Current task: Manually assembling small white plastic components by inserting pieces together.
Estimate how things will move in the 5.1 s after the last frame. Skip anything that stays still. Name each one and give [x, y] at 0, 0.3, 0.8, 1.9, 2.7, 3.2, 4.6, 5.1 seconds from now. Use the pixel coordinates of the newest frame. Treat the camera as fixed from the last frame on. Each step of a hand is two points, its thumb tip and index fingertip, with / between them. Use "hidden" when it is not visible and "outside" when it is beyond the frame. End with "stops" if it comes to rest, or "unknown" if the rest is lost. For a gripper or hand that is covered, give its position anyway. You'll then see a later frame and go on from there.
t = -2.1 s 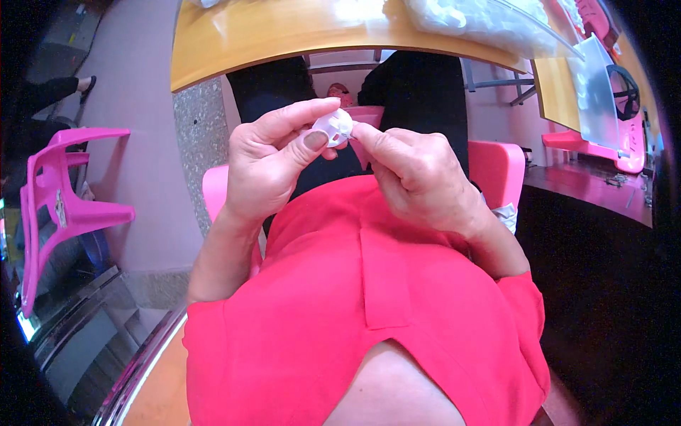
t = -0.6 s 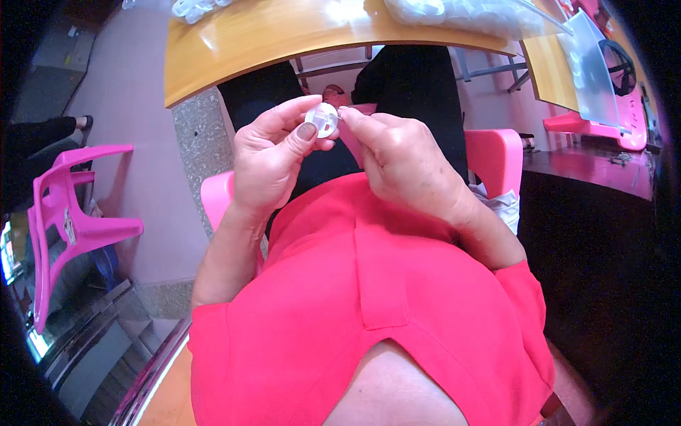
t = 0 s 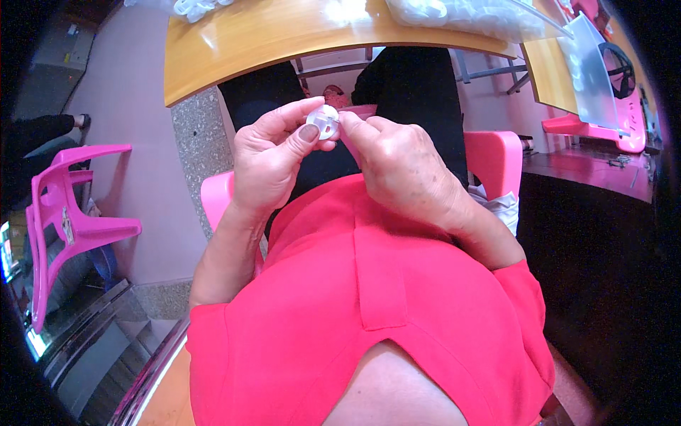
small round white plastic part: [325, 122] [329, 132] [331, 133] [316, 113] [319, 120] [326, 122] [331, 148] [326, 146]
thin metal tool with clear handle: [337, 121] [339, 121] [341, 120] [331, 115] [329, 128] hidden [437, 172] [427, 166]
left hand: [314, 128]/[320, 101] [320, 140]/[326, 111] [319, 141]/[330, 114] [309, 123]/[311, 93] [318, 134]/[315, 104] [324, 137]/[326, 111] [328, 137]/[338, 131] [323, 138]/[333, 135]
right hand: [364, 150]/[354, 127] [371, 154]/[356, 135] [373, 157]/[361, 152] [353, 139]/[340, 137] [348, 154]/[347, 144] [358, 158]/[356, 146] [355, 160]/[363, 156] [354, 162]/[355, 145]

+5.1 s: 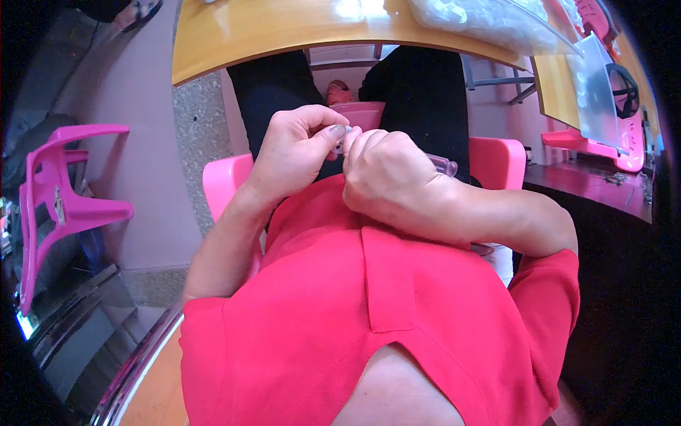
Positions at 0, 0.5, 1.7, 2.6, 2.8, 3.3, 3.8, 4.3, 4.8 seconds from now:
small round white plastic part: [343, 137] [343, 123] [348, 133] hidden hidden hidden hidden hidden hidden
small round white plastic part: hidden hidden hidden hidden hidden outside [397, 75] [360, 109] [334, 104]
thin metal tool with clear handle: [442, 165] [360, 132] [460, 141] [385, 127] [393, 125] [391, 123] [412, 54] [354, 73] [351, 101]
left hand: [341, 128]/[350, 126] [332, 108]/[345, 106] [345, 126]/[353, 121] outside outside outside [400, 82]/[402, 60] [357, 121]/[354, 89] [334, 122]/[332, 81]
right hand: [370, 155]/[372, 138] [391, 155]/[383, 124] [373, 151]/[379, 144] [412, 149]/[408, 140] [413, 146]/[408, 138] [415, 139]/[409, 133] [413, 81]/[395, 71] [371, 100]/[362, 98] [373, 127]/[358, 98]

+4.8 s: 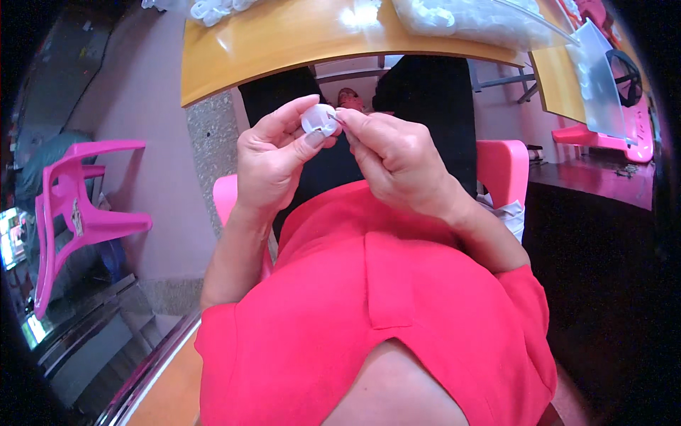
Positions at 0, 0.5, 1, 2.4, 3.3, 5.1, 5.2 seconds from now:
thin metal tool with clear handle: [334, 117] [331, 104] [338, 131] [336, 122] [339, 127] [339, 119] [339, 120]
left hand: [320, 138]/[317, 99] [313, 120]/[323, 105] [309, 129]/[312, 96] [313, 129]/[316, 99] [323, 136]/[328, 110] [321, 126]/[326, 104] [319, 126]/[324, 104]
right hand: [358, 140]/[340, 114] [347, 125]/[339, 113] [360, 140]/[339, 115] [364, 145]/[346, 119] [362, 154]/[357, 140] [357, 145]/[362, 145] [358, 143]/[356, 142]

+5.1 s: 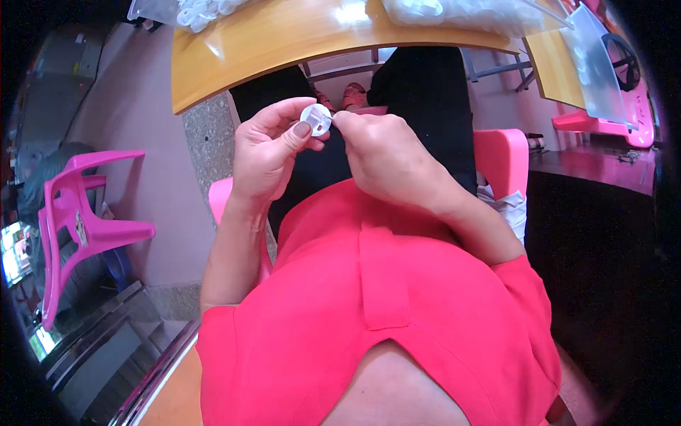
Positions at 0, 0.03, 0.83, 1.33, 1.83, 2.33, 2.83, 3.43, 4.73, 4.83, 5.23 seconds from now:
small round white plastic part: [316, 119] [315, 120] [315, 121] [324, 135] [331, 128] [333, 134] [333, 137] [331, 134] [327, 129] stops
thin metal tool with clear handle: [329, 117] [329, 119] [324, 129] [429, 168] [340, 138] [342, 139] [454, 156] [443, 154] [455, 140] [454, 140] [449, 142]
left hand: [309, 125]/[314, 103] [308, 126]/[312, 103] [313, 132]/[312, 104] [328, 139]/[329, 123] [318, 130]/[327, 116] [317, 135]/[327, 117] [319, 137]/[329, 120] [323, 132]/[327, 123] [307, 127]/[321, 113] stops
right hand: [348, 142]/[353, 142] [348, 140]/[348, 140] [340, 148]/[335, 146] [351, 161]/[352, 152] [370, 158]/[366, 141] [374, 158]/[368, 138] [370, 156]/[368, 137] [354, 157]/[362, 150] [367, 146]/[358, 119] stops

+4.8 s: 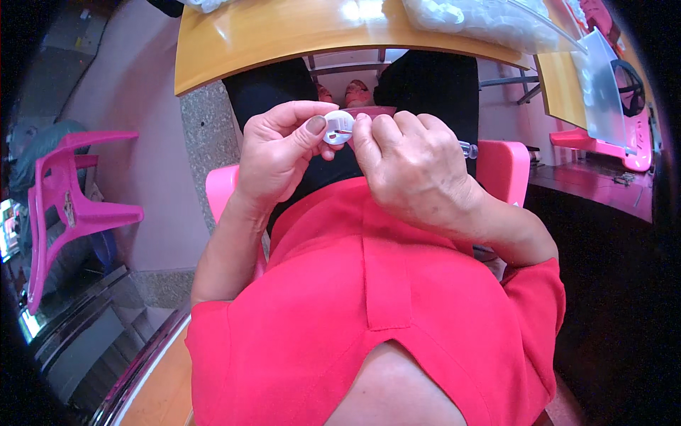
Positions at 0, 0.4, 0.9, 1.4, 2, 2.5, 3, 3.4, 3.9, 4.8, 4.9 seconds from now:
small round white plastic part: [338, 127] [337, 127] [338, 124] [339, 122] [335, 122] [336, 129] [346, 138] [324, 103] hidden hidden hidden
thin metal tool with clear handle: [466, 150] [461, 152] [462, 142] [347, 127] hidden hidden hidden [338, 111] [384, 129] stops
left hand: [320, 122]/[334, 109] [322, 123]/[335, 110] [325, 121]/[336, 108] [329, 121]/[334, 107] [329, 120]/[334, 109] [337, 126]/[341, 117] [340, 134]/[346, 124] [318, 97]/[321, 88] outside outside outside
right hand: [378, 148]/[372, 119] [376, 151]/[371, 121] [372, 146]/[373, 131] [375, 147]/[376, 138] [375, 151]/[367, 148] [373, 150]/[371, 148] [387, 151]/[384, 156] [375, 133]/[373, 126] [410, 158]/[409, 149] [406, 154]/[402, 152] [405, 154]/[401, 152]

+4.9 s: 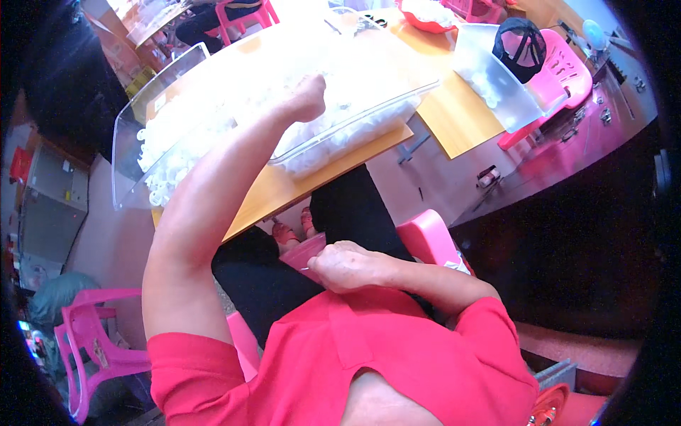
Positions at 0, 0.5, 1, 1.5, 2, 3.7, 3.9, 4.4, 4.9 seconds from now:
small round white plastic part: hidden [260, 211] [263, 262] [262, 286] [253, 287] [258, 280] [258, 280] [263, 282] [268, 287]
thin metal tool with clear handle: [305, 268] [297, 218] [256, 241] [259, 266] [269, 287] [269, 276] stops
left hand: [310, 97]/[314, 97] [246, 200]/[252, 199] [259, 270]/[255, 250] [255, 288]/[252, 265] [248, 295]/[245, 274] [255, 286]/[252, 266] [256, 287]/[253, 266] [265, 288]/[260, 271] [272, 293]/[267, 277]
right hand: [330, 276]/[329, 275] [308, 237]/[299, 234] [272, 257]/[267, 251] [279, 279]/[271, 274] [290, 294]/[267, 282] [291, 288]/[274, 269] [291, 289]/[274, 270] [290, 290]/[287, 281] [302, 292]/[293, 285]

